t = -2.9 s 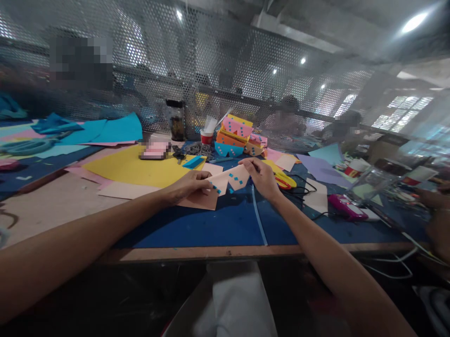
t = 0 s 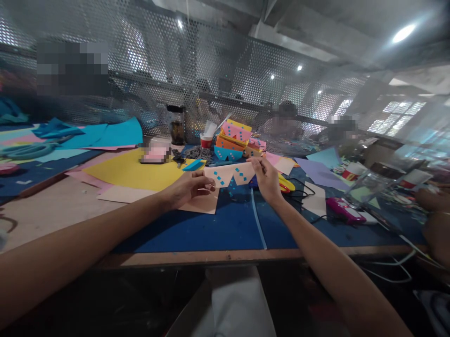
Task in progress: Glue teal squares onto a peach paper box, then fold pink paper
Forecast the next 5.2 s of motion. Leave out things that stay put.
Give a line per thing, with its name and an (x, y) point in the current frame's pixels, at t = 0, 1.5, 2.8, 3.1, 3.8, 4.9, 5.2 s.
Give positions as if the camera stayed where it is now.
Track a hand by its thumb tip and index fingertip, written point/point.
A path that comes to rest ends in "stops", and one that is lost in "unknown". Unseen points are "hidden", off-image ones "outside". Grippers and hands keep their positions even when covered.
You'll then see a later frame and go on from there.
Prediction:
left hand: (215, 179)/(211, 182) (213, 180)/(209, 181) (214, 181)/(209, 181) (214, 182)/(210, 184) (216, 186)/(212, 187) (209, 174)/(202, 173) (209, 173)/(203, 175)
right hand: (254, 160)/(247, 162) (250, 163)/(243, 164) (248, 164)/(242, 166) (249, 163)/(242, 164) (250, 161)/(243, 164) (248, 164)/(240, 166) (246, 165)/(241, 166)

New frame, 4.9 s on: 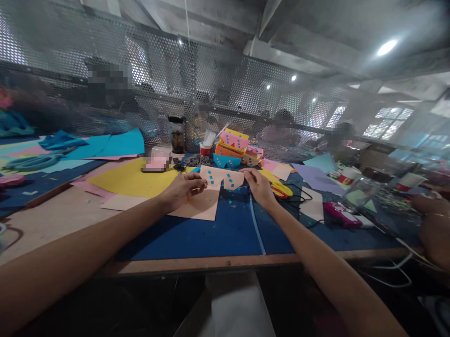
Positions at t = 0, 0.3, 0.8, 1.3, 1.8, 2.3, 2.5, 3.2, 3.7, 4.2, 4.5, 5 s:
peach paper box with teal squares: (222, 178) (222, 179) (220, 179) (222, 181) (221, 180) (218, 175) (219, 175) (219, 177) (226, 169) (237, 161) (244, 157) (222, 157)
left hand: (209, 181)/(202, 180) (209, 180)/(203, 182) (209, 182)/(204, 184) (211, 183)/(205, 185) (210, 182)/(204, 184) (205, 177)/(199, 178) (204, 177)/(199, 178) (205, 179)/(200, 179) (206, 181)/(204, 179) (210, 190)/(209, 188) (210, 187)/(209, 185) (221, 180)/(222, 169)
right hand: (245, 171)/(238, 173) (244, 172)/(239, 173) (232, 181)/(232, 180) (233, 180)/(232, 180) (232, 176)/(232, 181) (242, 169)/(239, 168) (240, 172)/(237, 169) (239, 173)/(238, 173) (245, 169)/(244, 170) (257, 164)/(255, 164) (262, 161)/(261, 161) (244, 159)/(243, 159)

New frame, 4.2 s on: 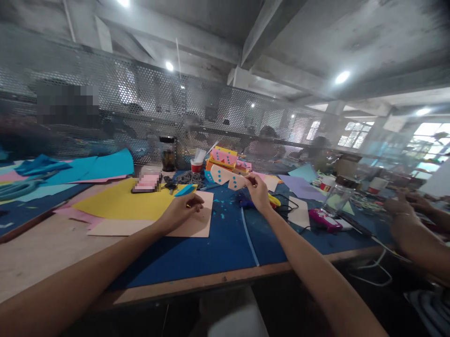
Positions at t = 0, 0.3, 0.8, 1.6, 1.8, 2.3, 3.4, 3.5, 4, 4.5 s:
peach paper box with teal squares: (228, 177) (234, 172) (214, 174) (223, 175) (226, 175) (228, 177) (224, 182) (224, 182) (224, 182) (227, 178)
left hand: (203, 206)/(203, 204) (203, 204)/(202, 202) (214, 196)/(214, 185) (216, 193)/(219, 203) (211, 190)/(215, 202) (212, 197)/(210, 207) (220, 210)/(220, 216) (221, 211)/(221, 216) (216, 207)/(227, 197) (213, 201)/(212, 190)
right hand: (246, 179)/(245, 178) (251, 175)/(250, 175) (234, 175)/(233, 174) (242, 177)/(241, 177) (244, 178)/(243, 177) (245, 179)/(244, 179) (242, 182)/(241, 182) (242, 182)/(241, 182) (242, 183)/(241, 182) (245, 180)/(244, 180)

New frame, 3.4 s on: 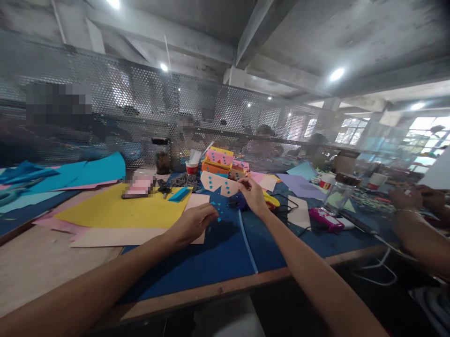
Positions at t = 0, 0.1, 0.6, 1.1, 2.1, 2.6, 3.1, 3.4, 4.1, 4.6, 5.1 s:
left hand: (215, 214)/(216, 221) (217, 215)/(217, 220) (211, 211)/(223, 200) (208, 205)/(207, 192) (211, 207)/(213, 211) (212, 208)/(218, 204) (223, 205)/(220, 196) (228, 204)/(224, 204) (227, 216)/(230, 217) (227, 210)/(226, 212) (226, 204)/(224, 204)

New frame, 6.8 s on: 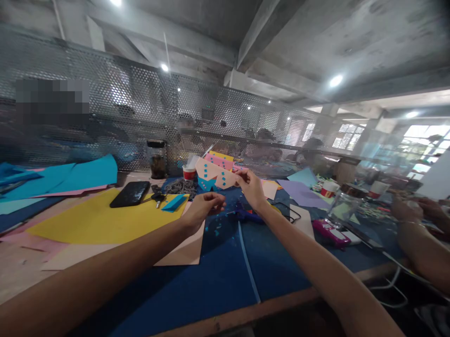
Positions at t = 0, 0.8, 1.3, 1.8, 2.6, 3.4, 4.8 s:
peach paper box with teal squares: (216, 173) (232, 150) (224, 158) (218, 162) stops
left hand: (228, 197)/(224, 200) (229, 215)/(227, 222) (228, 215)/(226, 223) (229, 214)/(227, 225) (230, 215)/(228, 225) (232, 223)/(229, 229) (214, 218)/(213, 218)
right hand: (237, 175)/(235, 175) (247, 154)/(246, 154) (239, 159)/(238, 158) (233, 162)/(230, 160) (232, 164)/(230, 165) (242, 169)/(239, 166) (239, 208)/(230, 205)

